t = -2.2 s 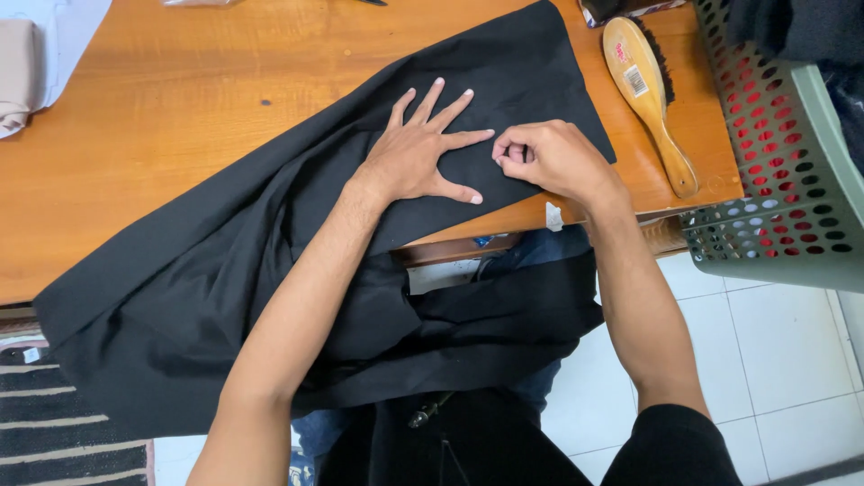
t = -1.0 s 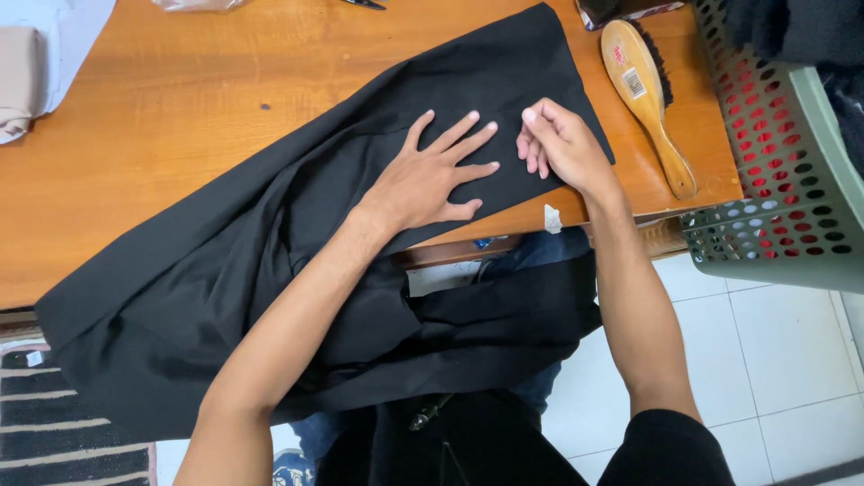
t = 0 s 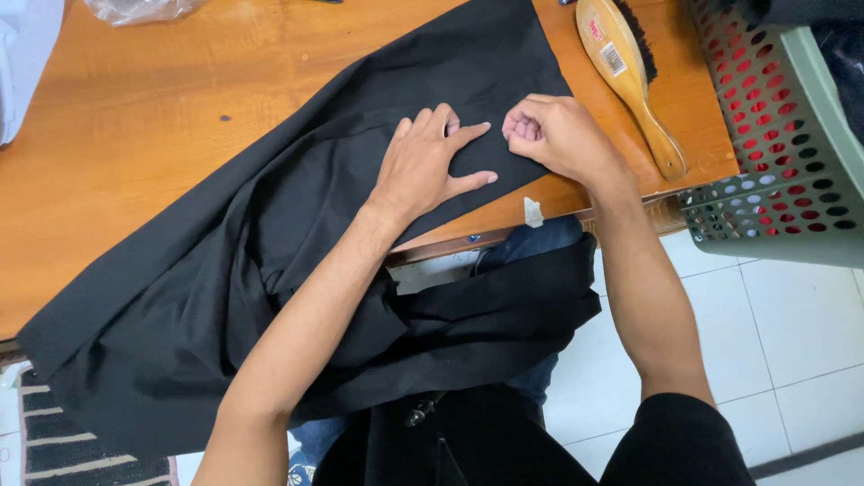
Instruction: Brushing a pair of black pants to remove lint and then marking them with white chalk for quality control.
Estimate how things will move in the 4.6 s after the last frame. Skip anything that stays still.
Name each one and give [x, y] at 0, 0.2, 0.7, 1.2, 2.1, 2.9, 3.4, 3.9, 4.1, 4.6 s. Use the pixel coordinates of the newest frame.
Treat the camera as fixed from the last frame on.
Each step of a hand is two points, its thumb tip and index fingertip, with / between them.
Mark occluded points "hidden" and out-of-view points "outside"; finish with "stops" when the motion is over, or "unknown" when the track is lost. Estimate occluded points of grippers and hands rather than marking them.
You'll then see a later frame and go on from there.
wooden clothes brush with black bristles: [625, 76] [625, 76] [625, 76] [625, 76] [625, 76] [620, 79] [638, 128] [606, 140] [604, 134] [611, 76]
left hand: [489, 177]/[481, 132] [489, 179]/[480, 132] [488, 178]/[481, 132] [488, 179]/[479, 132] [487, 180]/[479, 131] [491, 182]/[482, 118] [493, 178]/[439, 92] [492, 179]/[466, 98] [492, 181]/[467, 98] [527, 153]/[538, 143]
right hand: [507, 139]/[509, 132] [514, 125]/[512, 129] [518, 147]/[510, 146] [536, 140]/[527, 152] [520, 149]/[516, 137] [625, 111]/[647, 85] [635, 162]/[657, 128] [611, 179]/[629, 138] [608, 163]/[627, 126] [620, 108]/[632, 86]

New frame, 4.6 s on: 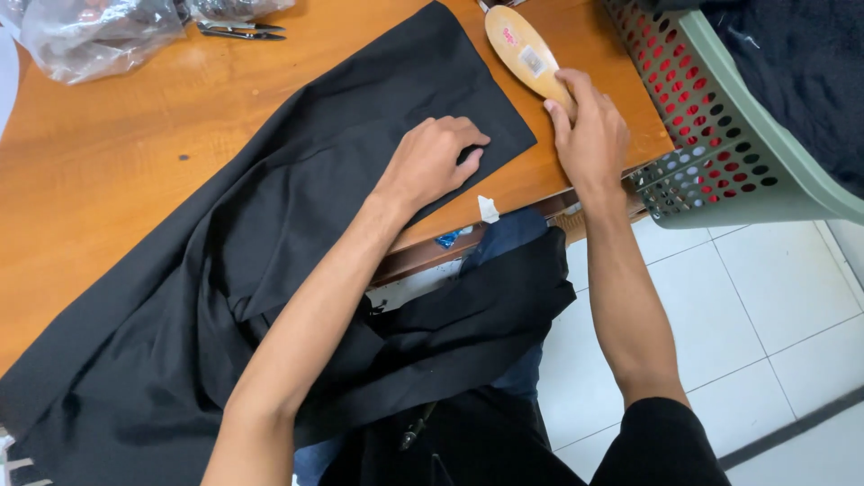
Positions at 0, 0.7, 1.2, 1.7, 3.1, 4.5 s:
wooden clothes brush with black bristles: [540, 73] [523, 65] [523, 68] [523, 63] [513, 82] [513, 82]
left hand: [475, 152]/[484, 142] [491, 121]/[480, 124] [495, 139]/[492, 134] [494, 122]/[485, 127] [464, 125]/[452, 125] [442, 139]/[431, 135]
right hand: [553, 101]/[560, 79] [514, 117]/[528, 107] [510, 119]/[521, 105] [511, 117]/[522, 102] [477, 131]/[473, 120] [481, 133]/[473, 121]

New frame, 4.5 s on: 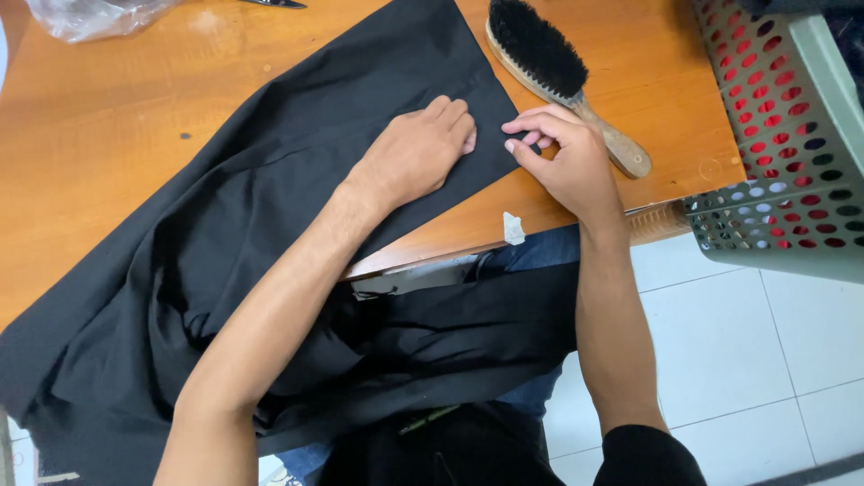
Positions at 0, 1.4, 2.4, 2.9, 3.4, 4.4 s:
left hand: [467, 146]/[455, 140] [449, 142]/[436, 150] [443, 143]/[439, 140] [408, 195]/[393, 205] [438, 149]/[432, 148] [414, 176]/[408, 170]
right hand: [514, 146]/[506, 130] [475, 150]/[464, 142] stops

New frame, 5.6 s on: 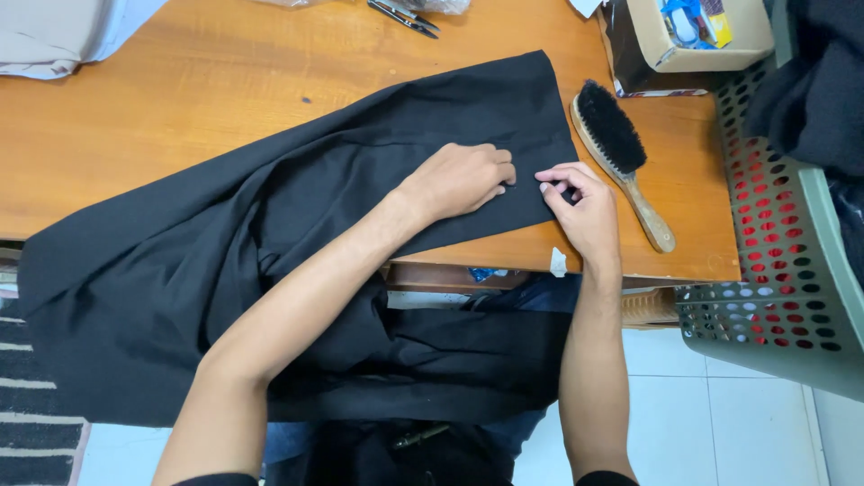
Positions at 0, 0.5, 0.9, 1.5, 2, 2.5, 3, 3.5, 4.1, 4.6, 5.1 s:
left hand: [500, 188]/[499, 183] [514, 176]/[506, 173] [494, 189]/[485, 194] [488, 214]/[488, 217] [469, 160]/[494, 155] [470, 161]/[493, 155] [468, 156]/[486, 152] stops
right hand: [544, 188]/[537, 178] [544, 189]/[538, 179] [545, 188]/[539, 179] [545, 187]/[537, 178] [465, 267]/[465, 241] [484, 204]/[480, 189] [494, 209]/[487, 193] [481, 213]/[473, 206] [467, 233]/[466, 227] [481, 190]/[490, 193] [478, 203]/[466, 197]

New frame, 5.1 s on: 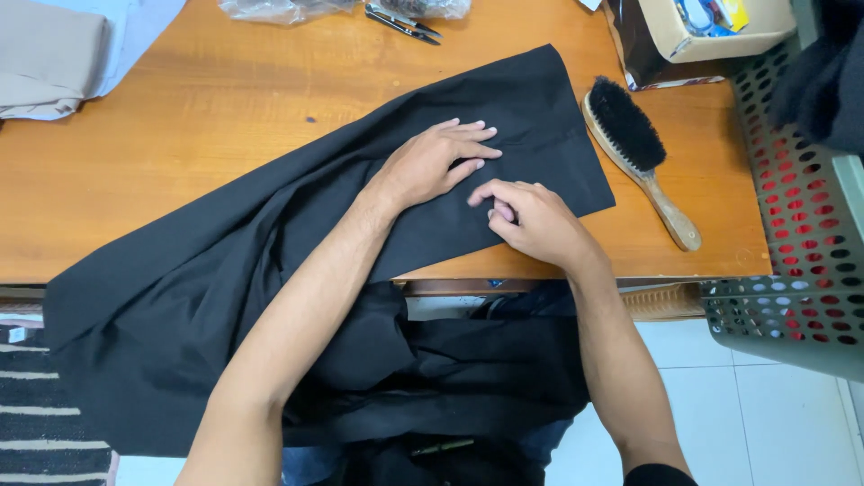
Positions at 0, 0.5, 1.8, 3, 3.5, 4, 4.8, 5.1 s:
wooden clothes brush with black bristles: [639, 161] [639, 161] [639, 161] [639, 161] [639, 161] [639, 161] [525, 226] [588, 195]
right hand: [494, 215]/[481, 210] [533, 209]/[526, 178] [524, 206]/[533, 215] [497, 228]/[488, 196] [472, 239]/[461, 211] [529, 204]/[525, 197] [568, 254]/[550, 216] [609, 238]/[608, 194]

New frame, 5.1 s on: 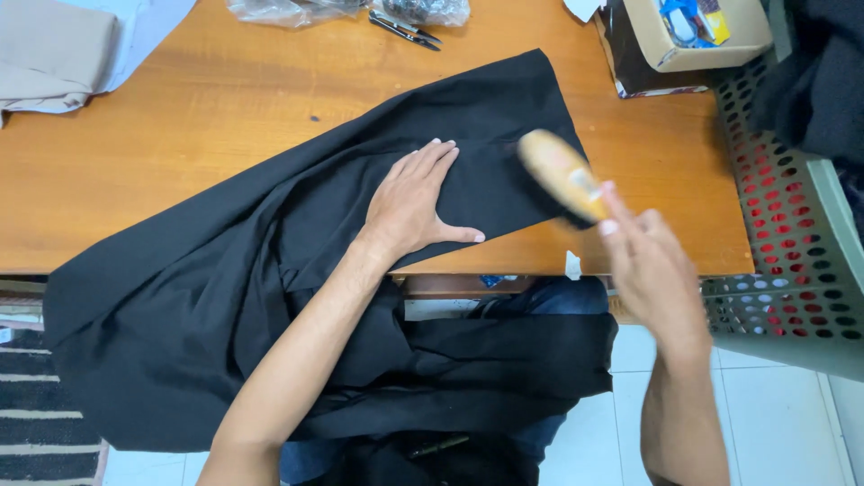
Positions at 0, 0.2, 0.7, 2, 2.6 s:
wooden clothes brush with black bristles: [582, 193] [553, 197] [548, 216] [615, 171] [627, 175]
left hand: [482, 244]/[454, 157] [481, 245]/[455, 156] [479, 237]/[440, 144] [484, 237]/[441, 145] [483, 236]/[437, 138]
right hand: [602, 233]/[601, 192] [573, 226]/[571, 195] [572, 233]/[567, 199] [613, 204]/[625, 174] [633, 206]/[646, 170]

